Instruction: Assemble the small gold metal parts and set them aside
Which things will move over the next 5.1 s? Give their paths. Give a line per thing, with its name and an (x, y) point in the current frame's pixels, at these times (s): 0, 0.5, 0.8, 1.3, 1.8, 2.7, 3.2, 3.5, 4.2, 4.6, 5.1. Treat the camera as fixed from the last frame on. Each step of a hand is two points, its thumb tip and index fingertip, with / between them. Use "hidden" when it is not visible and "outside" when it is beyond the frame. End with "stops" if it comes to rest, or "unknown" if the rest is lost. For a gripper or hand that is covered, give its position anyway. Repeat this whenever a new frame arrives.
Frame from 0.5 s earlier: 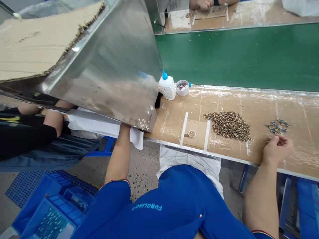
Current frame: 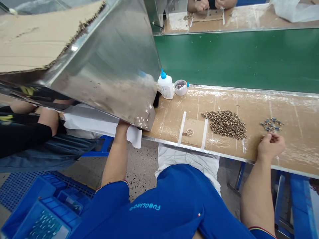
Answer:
small dark metal stem: hidden hidden hidden (182, 135) (183, 136) (183, 137) (184, 136) (184, 136) (186, 139) stops
thin applicator stick: hidden hidden hidden hidden hidden (191, 130) (192, 131) (190, 130) (201, 133) (196, 135) (193, 137)
right hand: (266, 137)/(269, 135) (265, 136)/(269, 135) (266, 136)/(268, 135) (271, 138)/(272, 136) (262, 136)/(258, 136) (192, 129)/(189, 132) (190, 130)/(189, 133) (190, 129)/(188, 132) (206, 129)/(205, 132) (202, 131)/(201, 133) (195, 135)/(195, 137)

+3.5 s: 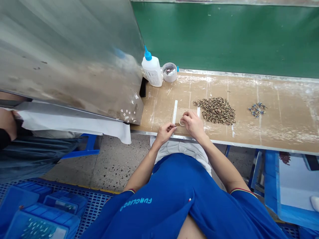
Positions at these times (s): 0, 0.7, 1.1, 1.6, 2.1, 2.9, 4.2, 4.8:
thin applicator stick: (182, 121) (193, 122) (188, 125) (185, 128) stops
right hand: (182, 120)/(180, 123) (198, 119)/(197, 121) (195, 121)/(194, 123) (188, 125)/(187, 127) stops

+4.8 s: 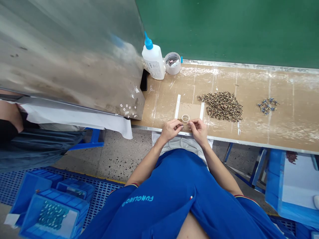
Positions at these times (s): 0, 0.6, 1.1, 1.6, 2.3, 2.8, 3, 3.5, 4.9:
small dark metal stem: (183, 125) (183, 125) (183, 125) (183, 125) (182, 125) (182, 124) (182, 124) (182, 124) (193, 131)
small gold metal cap: hidden hidden hidden hidden hidden hidden hidden (206, 118) (196, 130)
left hand: (182, 126)/(181, 128) (182, 126)/(182, 128) (182, 126)/(182, 128) (182, 125)/(182, 127) (182, 125)/(182, 127) (182, 125)/(181, 127) (182, 125)/(181, 127) (182, 125)/(181, 127) (193, 132)/(190, 136)
right hand: (189, 122)/(188, 123) (190, 122)/(189, 123) (191, 121)/(189, 123) (191, 122)/(189, 123) (194, 119)/(193, 121) (192, 118)/(191, 115) (211, 116)/(209, 116) (206, 117)/(207, 119) (195, 131)/(196, 131)

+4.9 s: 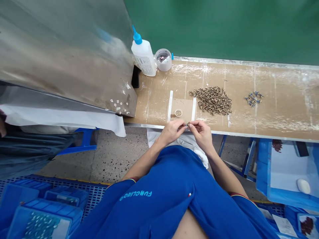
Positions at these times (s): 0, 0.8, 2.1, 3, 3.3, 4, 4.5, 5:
right hand: (188, 124)/(188, 125) (185, 127)/(186, 130) (187, 130)/(188, 134) (188, 129)/(188, 133) (188, 130)/(187, 134) (187, 131)/(188, 135) (190, 126)/(189, 128) (191, 127)/(190, 127)

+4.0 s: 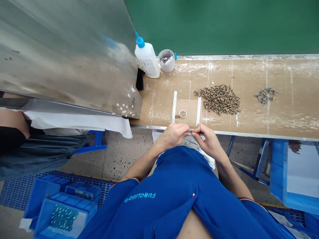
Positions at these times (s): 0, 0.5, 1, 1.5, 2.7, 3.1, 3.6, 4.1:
right hand: (192, 132)/(193, 137) (195, 128)/(194, 130) (195, 128)/(195, 128) (194, 129)/(193, 130) stops

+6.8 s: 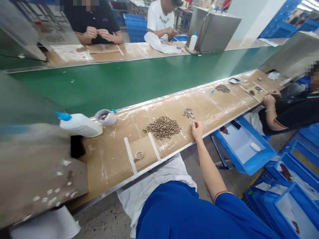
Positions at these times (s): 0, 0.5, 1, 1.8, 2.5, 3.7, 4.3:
thin applicator stick: hidden hidden hidden hidden hidden (142, 154) (149, 154)
small dark metal stem: hidden hidden hidden (136, 171) (141, 169) (142, 167) (144, 166)

